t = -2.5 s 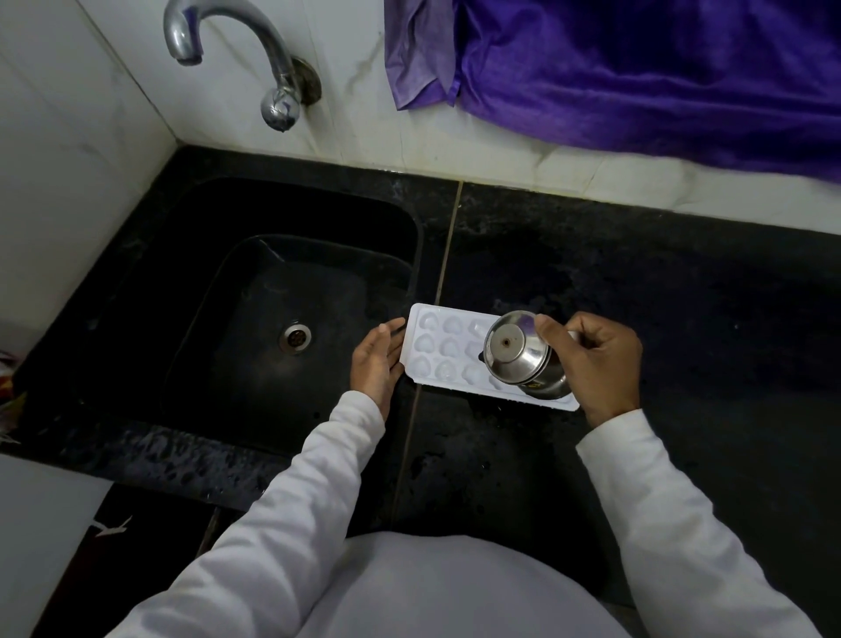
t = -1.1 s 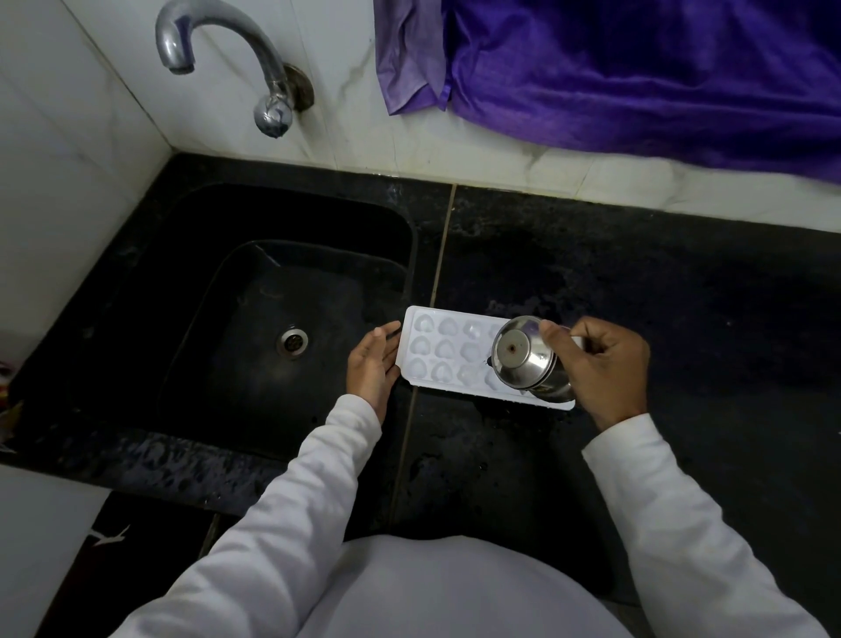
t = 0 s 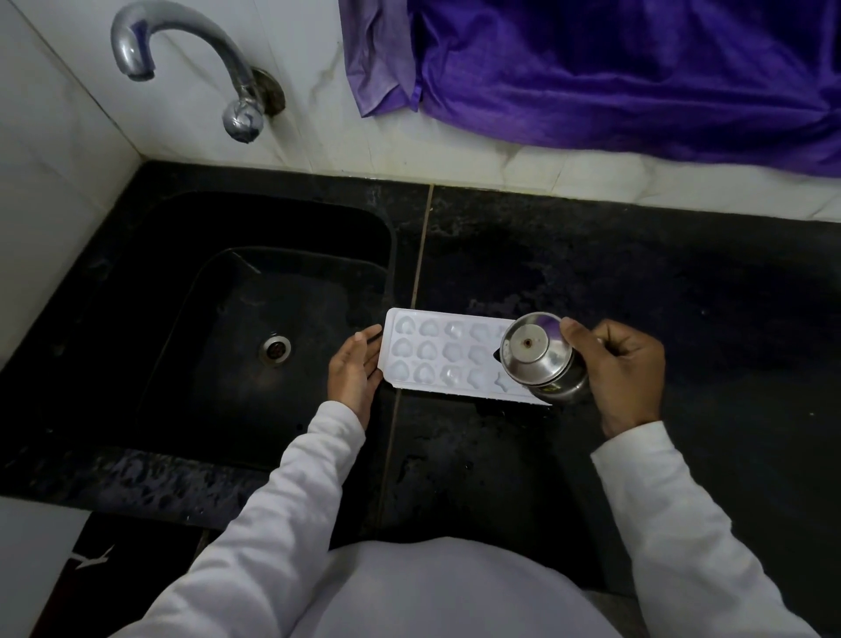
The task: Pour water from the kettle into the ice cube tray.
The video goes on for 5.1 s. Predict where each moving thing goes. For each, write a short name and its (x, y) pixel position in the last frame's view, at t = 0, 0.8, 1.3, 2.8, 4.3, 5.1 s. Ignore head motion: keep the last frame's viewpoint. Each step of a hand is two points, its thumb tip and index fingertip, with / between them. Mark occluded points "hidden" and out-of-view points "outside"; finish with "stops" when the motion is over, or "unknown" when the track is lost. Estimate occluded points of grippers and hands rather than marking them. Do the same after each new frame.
small steel kettle: (544, 357) (545, 365) (547, 365) (568, 363) (578, 369) (606, 373)
right hand: (567, 323)/(586, 363) (561, 335)/(585, 372) (564, 334)/(587, 370) (592, 330)/(613, 371) (599, 336)/(618, 376) (636, 340)/(656, 387)

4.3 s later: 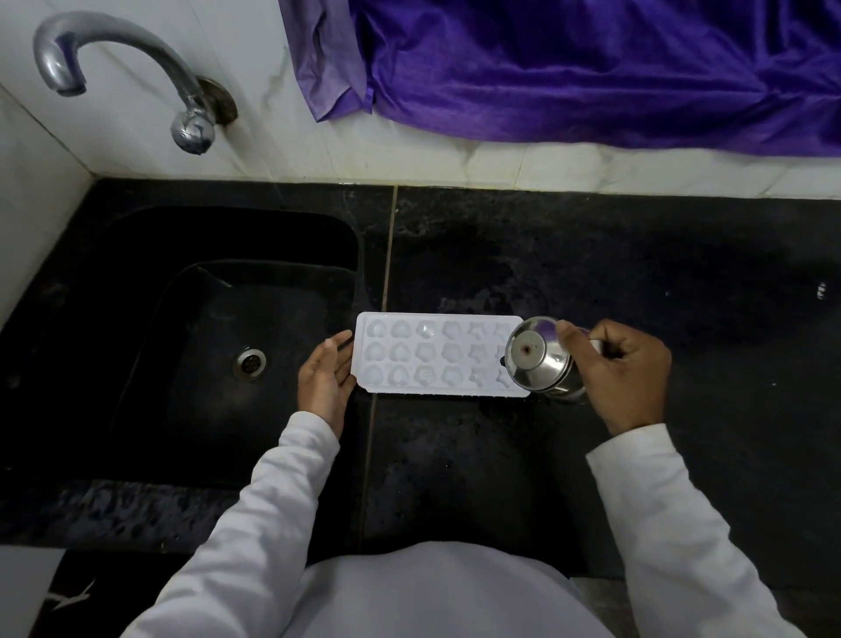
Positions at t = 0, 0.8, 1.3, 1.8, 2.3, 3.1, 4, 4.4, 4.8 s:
small steel kettle: (545, 359) (574, 362) (575, 366) (575, 366) (574, 367) (554, 338) (387, 252) (381, 209) (390, 218)
left hand: (332, 340)/(353, 337) (334, 341)/(354, 337) (335, 340)/(354, 336) (335, 340)/(353, 337) (336, 340)/(353, 336) (356, 318)/(368, 308) (316, 226)/(353, 233) (308, 181)/(352, 196) (324, 190)/(361, 201)
right hand: (563, 326)/(584, 364) (599, 326)/(621, 371) (593, 332)/(612, 370) (594, 333)/(612, 368) (594, 332)/(611, 368) (595, 305)/(604, 334) (431, 240)/(428, 251) (422, 210)/(414, 218) (427, 218)/(420, 226)

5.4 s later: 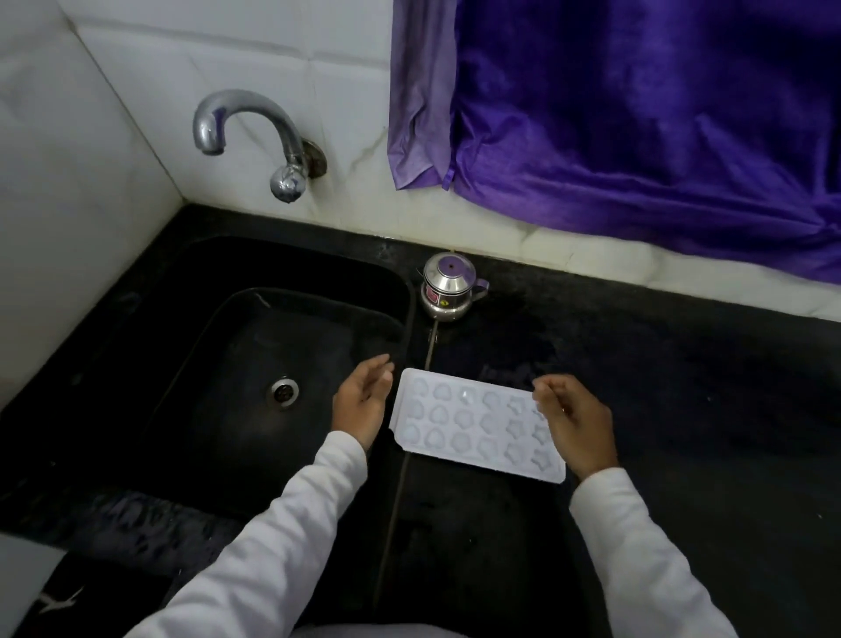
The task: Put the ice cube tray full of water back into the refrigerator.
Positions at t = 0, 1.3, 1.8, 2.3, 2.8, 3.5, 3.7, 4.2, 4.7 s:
white ice cube tray: (477, 424) (440, 420) (309, 457) (149, 578) outside outside outside hidden hidden
left hand: (391, 380)/(393, 362) (349, 413)/(348, 395) (199, 484)/(194, 464) outside outside outside unknown
right hand: (539, 387)/(535, 388) (530, 412)/(522, 411) (407, 421)/(400, 419) (264, 485)/(254, 485) (132, 599)/(127, 594) outside outside unknown

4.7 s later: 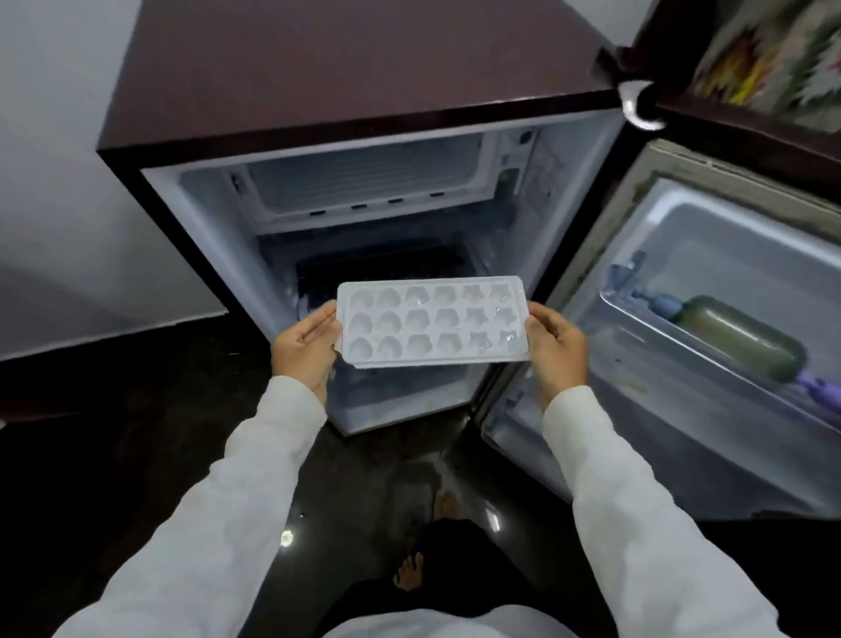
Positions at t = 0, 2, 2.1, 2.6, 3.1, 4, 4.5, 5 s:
white ice cube tray: (432, 321) (361, 161) stops
maroon refrigerator door: (703, 355) (703, 355) (703, 355) (703, 355) (703, 355) (703, 355) (594, 335) (596, 347)
left hand: (341, 326)/(335, 308) (281, 152)/(286, 148) (280, 148)/(293, 145) (323, 211)/(333, 198) (537, 332)/(559, 327) outside outside outside
right hand: (527, 319)/(516, 304) (435, 143)/(428, 147) (437, 151)/(429, 151) (456, 241)/(460, 206) (586, 383)/(609, 353) outside outside outside

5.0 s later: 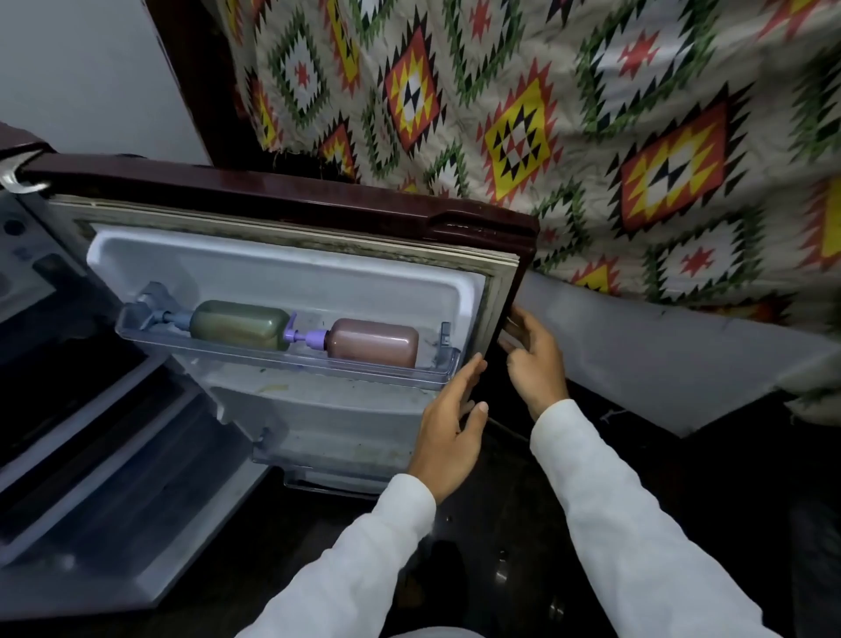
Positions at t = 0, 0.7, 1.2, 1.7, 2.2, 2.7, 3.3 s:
maroon refrigerator door: (302, 349) (278, 400) (250, 420) (188, 428) (94, 387) (106, 342) (104, 352)
left hand: (479, 406)/(480, 355) (414, 620)/(427, 561) outside/(344, 631) outside outside outside outside
right hand: (516, 359)/(509, 302) (460, 557)/(451, 490) (366, 564)/(362, 521) outside outside outside outside

